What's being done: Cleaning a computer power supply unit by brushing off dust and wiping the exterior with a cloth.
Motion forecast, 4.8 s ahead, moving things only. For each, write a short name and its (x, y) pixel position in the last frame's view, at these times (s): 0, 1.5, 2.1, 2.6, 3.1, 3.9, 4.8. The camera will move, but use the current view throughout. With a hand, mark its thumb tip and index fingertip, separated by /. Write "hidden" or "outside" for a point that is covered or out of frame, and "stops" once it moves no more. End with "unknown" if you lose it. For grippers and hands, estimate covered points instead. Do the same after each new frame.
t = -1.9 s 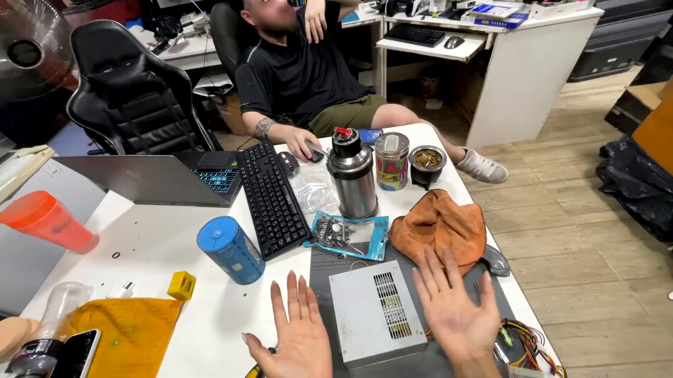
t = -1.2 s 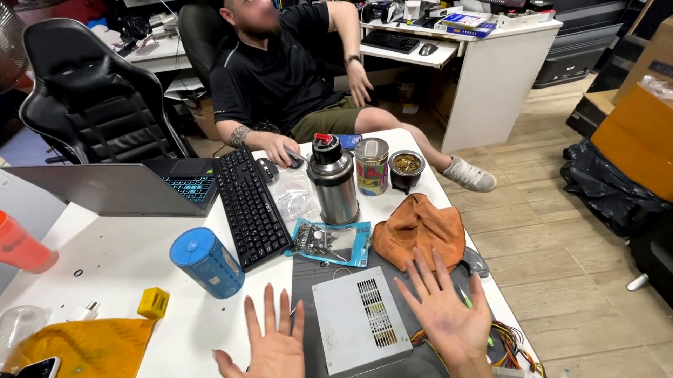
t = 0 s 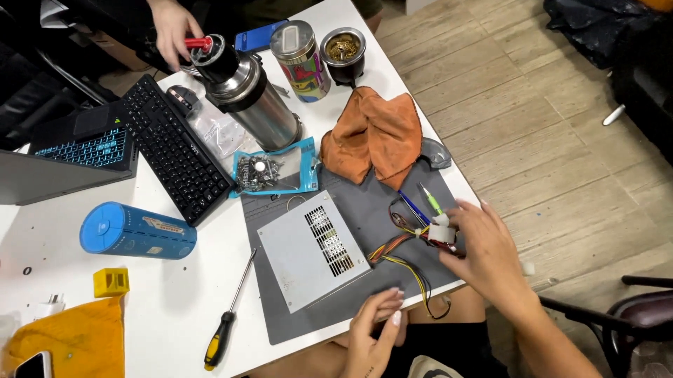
grey metal power supply unit with cables: (313, 250) (256, 248) (319, 240) (346, 229) (353, 229) (334, 237) (329, 247)
left hand: (396, 314)/(397, 290) (277, 334)/(289, 325) (232, 330)/(220, 328) (255, 259)/(258, 254) (257, 258)/(261, 250) (275, 288)/(277, 280) (297, 297)/(274, 265)
right hand: (444, 252)/(448, 221) (304, 228)/(304, 258) (351, 291)/(337, 276) (343, 305)/(343, 287) (392, 272)/(383, 281) (393, 236)/(390, 231) (376, 260)/(373, 235)

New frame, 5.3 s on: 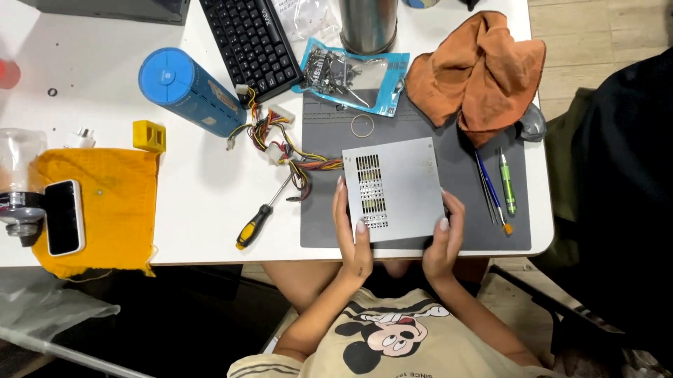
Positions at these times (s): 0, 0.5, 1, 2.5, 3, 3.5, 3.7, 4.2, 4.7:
rust-orange cleaning cloth: (476, 76) (476, 76) (476, 76) (476, 76) (476, 76) (476, 76) (476, 76) (451, 71) (423, 62)
blue-handled paintbrush: (492, 191) (492, 191) (492, 191) (463, 171) (452, 169) (439, 161) stops
left hand: (359, 222)/(341, 185) (356, 220)/(342, 187) (357, 216)/(345, 185) (392, 209)/(394, 196) (368, 211)/(369, 198) (332, 201)/(335, 189) (333, 205)/(336, 193) (333, 209)/(336, 197) (372, 181)/(363, 155)
right hand: (447, 219)/(443, 192) (438, 221)/(439, 197) (440, 220)/(439, 194) (463, 203)/(469, 184) (470, 192)/(475, 190) (491, 153)/(504, 119) (490, 118)/(496, 118) (443, 95)/(452, 59) (440, 92)/(451, 77)

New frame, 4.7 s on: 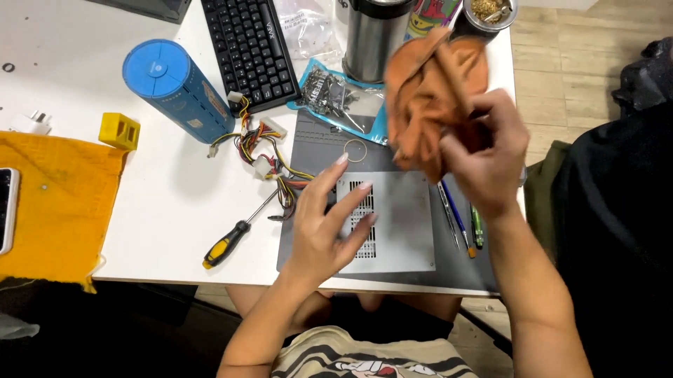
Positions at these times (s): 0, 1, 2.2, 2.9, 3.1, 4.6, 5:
rust-orange cleaning cloth: (434, 100) (154, 190) (197, 209) (194, 204) stops
blue-handled paintbrush: (457, 216) (457, 216) (457, 216) (457, 216) (457, 216) (463, 183) (528, 254)
left hand: (372, 213)/(369, 185) (213, 191)/(171, 168) (217, 207)/(195, 179) (275, 240)/(278, 235) (351, 246)/(347, 226) (325, 225)/(334, 219) (305, 248)/(311, 241)
right hand: (446, 131)/(460, 118) (423, 206)/(420, 179) (425, 204)/(423, 183) (458, 236)/(452, 232) (457, 241)/(453, 230) (465, 222)/(471, 221) (522, 260)/(532, 262)

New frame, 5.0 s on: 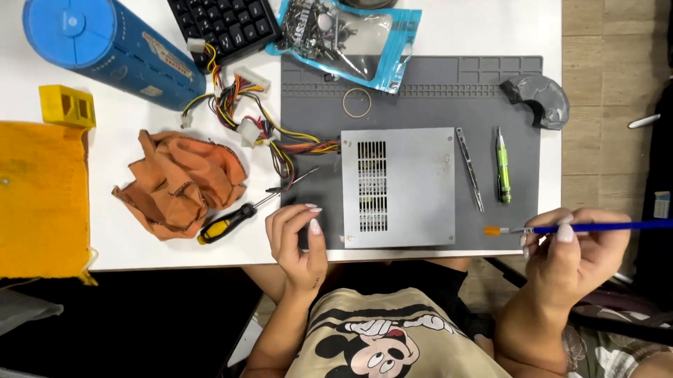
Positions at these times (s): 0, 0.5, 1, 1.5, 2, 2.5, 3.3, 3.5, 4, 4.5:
blue-handled paintbrush: (589, 227) (473, 262) (403, 252) (479, 254) (630, 199) (580, 169) (603, 144) (572, 115) (408, 91) (383, 97)
left hand: (312, 225)/(317, 214) (318, 240)/(329, 229) (312, 242)/(328, 231) (314, 234)/(329, 226) (318, 221)/(326, 212) (293, 155)/(302, 144) (305, 147)/(314, 141) (308, 154)/(313, 137) (294, 163)/(299, 146) (288, 165)/(296, 151)
right hand: (567, 221)/(578, 221) (449, 253)/(448, 248) (400, 250)/(386, 240) (416, 236)/(396, 230) (535, 193)/(503, 205) (512, 165)/(486, 175) (514, 133)/(507, 122) (469, 113)/(466, 107) (372, 109)/(371, 116) (358, 109)/(362, 117)

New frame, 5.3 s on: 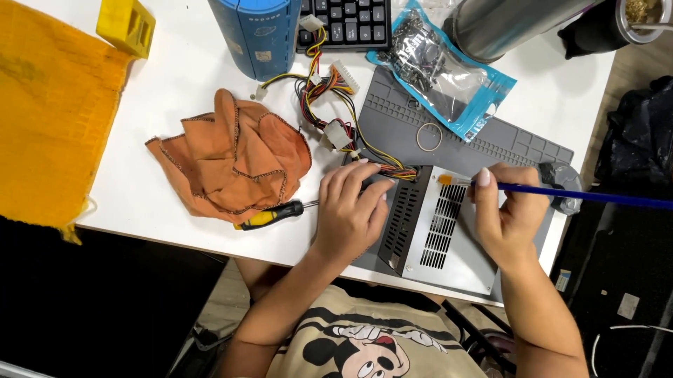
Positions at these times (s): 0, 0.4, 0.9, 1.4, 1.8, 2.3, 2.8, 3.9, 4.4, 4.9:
rust-orange cleaning cloth: (231, 161) (231, 161) (231, 161) (231, 161) (231, 161) (231, 161) (238, 139) (582, 306) (555, 221) (475, 204)
blue-handled paintbrush: (557, 193) (553, 206) (553, 207) (557, 198) (560, 192) (585, 207) (566, 213) (500, 188) stops
left hand: (380, 190)/(391, 182) (380, 190)/(391, 184) (380, 190)/(393, 184) (382, 190)/(391, 185) (381, 191)/(391, 186) (269, 204)/(269, 203) (263, 163)/(253, 156) outside/(605, 339) (446, 290)/(432, 207) (422, 293)/(410, 187)
right hand: (487, 173)/(483, 178) (474, 182)/(474, 189) (473, 187)/(474, 193) (487, 185)/(484, 185) (494, 180)/(491, 179) (618, 195)/(592, 201) (549, 206)/(558, 214) (579, 319)/(605, 274) (562, 219)/(579, 190) (445, 202)/(448, 170)

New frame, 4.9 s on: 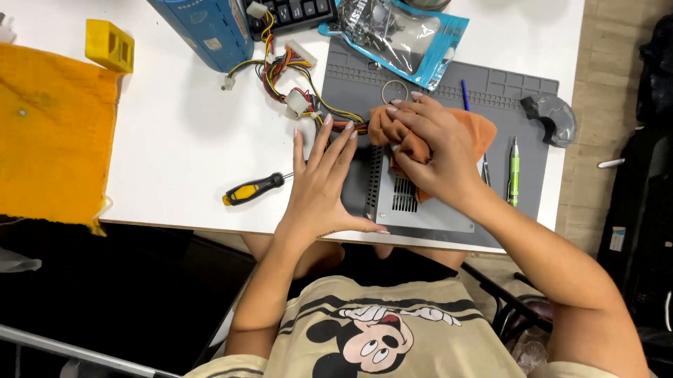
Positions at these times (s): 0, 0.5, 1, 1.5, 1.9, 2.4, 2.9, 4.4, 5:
rust-orange cleaning cloth: (431, 142) (421, 167) (447, 190) (494, 208) (509, 219) (532, 216) (483, 189) (507, 152) (501, 163)
left hand: (392, 235)/(358, 134) (394, 230)/(357, 131) (393, 228)/(360, 134) (391, 227)/(365, 143) (394, 229)/(372, 152) (398, 232)/(386, 157) stops
right hand: (397, 144)/(388, 110) (391, 209)/(372, 197) (428, 241)/(410, 238) (487, 244)/(465, 240) (488, 253)/(483, 240) (516, 222)/(514, 214) (440, 233)/(421, 212) (465, 131)/(472, 103) (501, 134)/(492, 136)

